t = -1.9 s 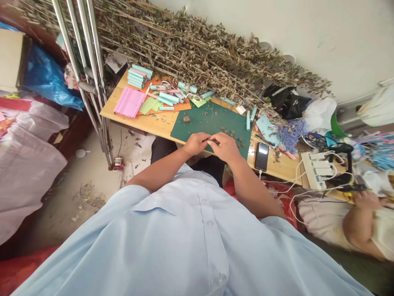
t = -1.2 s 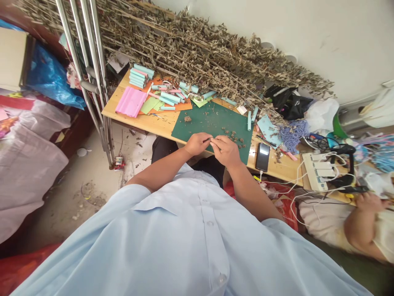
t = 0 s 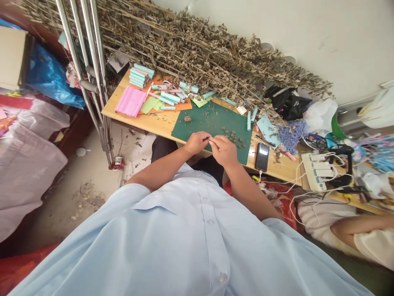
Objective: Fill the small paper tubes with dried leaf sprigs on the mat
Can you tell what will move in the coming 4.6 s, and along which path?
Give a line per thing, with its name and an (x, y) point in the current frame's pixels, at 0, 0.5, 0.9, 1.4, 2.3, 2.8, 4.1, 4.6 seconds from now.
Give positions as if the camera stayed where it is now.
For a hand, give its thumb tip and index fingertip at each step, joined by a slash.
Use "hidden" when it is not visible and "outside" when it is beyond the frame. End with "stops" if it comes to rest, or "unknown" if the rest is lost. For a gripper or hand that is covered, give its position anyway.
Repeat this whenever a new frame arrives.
right hand: (212, 141)/(208, 138) (214, 140)/(212, 135) (213, 142)/(209, 139) (211, 140)/(209, 140) (212, 143)/(209, 139) (220, 132)/(217, 132) (213, 138)/(210, 140) (215, 138)/(212, 135)

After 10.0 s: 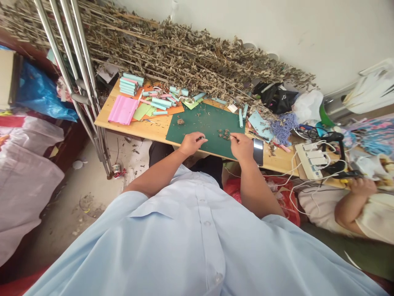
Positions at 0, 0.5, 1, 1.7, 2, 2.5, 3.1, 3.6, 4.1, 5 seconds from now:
dried leaf sprig: hidden (235, 144) (230, 142) (207, 137) (207, 138) (207, 138) (206, 138) hidden hidden hidden
right hand: (232, 137)/(229, 135) (235, 145)/(235, 142) (231, 143)/(228, 142) (208, 139)/(204, 139) stops

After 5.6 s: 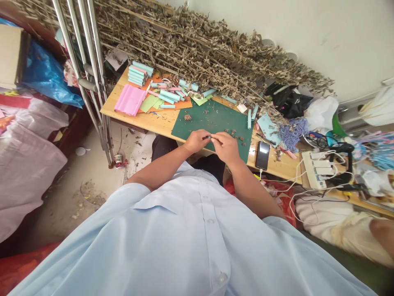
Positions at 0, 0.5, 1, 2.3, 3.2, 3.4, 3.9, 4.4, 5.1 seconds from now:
right hand: (214, 139)/(209, 137) (214, 140)/(208, 140) (212, 138)/(208, 139) (241, 142)/(239, 140) (214, 138)/(211, 139) (214, 138)/(210, 140) (214, 138)/(212, 139) (215, 138)/(212, 140) (213, 138)/(210, 141)

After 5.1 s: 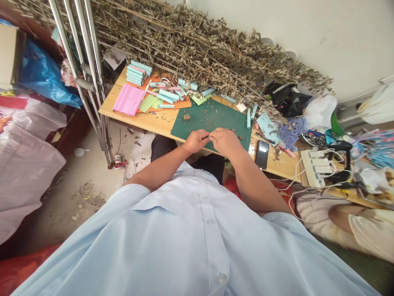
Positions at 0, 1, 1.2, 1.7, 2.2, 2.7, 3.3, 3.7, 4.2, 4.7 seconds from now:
right hand: (213, 138)/(210, 141) (214, 138)/(210, 139) (214, 138)/(209, 140) (215, 138)/(211, 135) (213, 136)/(212, 128) (212, 138)/(209, 133) (216, 137)/(215, 132) (213, 136)/(214, 129) (212, 137)/(208, 134) (215, 137)/(210, 135)

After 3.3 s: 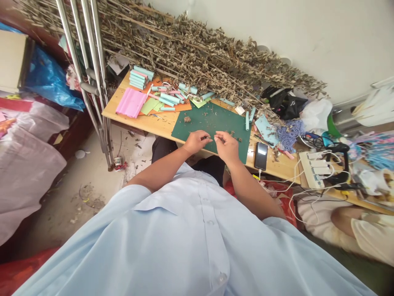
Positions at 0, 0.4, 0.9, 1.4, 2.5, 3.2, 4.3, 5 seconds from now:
right hand: (216, 138)/(214, 134) (212, 137)/(214, 131) (212, 139)/(208, 136) (215, 139)/(210, 136) (208, 141)/(207, 142) (214, 138)/(211, 137) (211, 135)/(210, 138) (208, 144)/(206, 138)

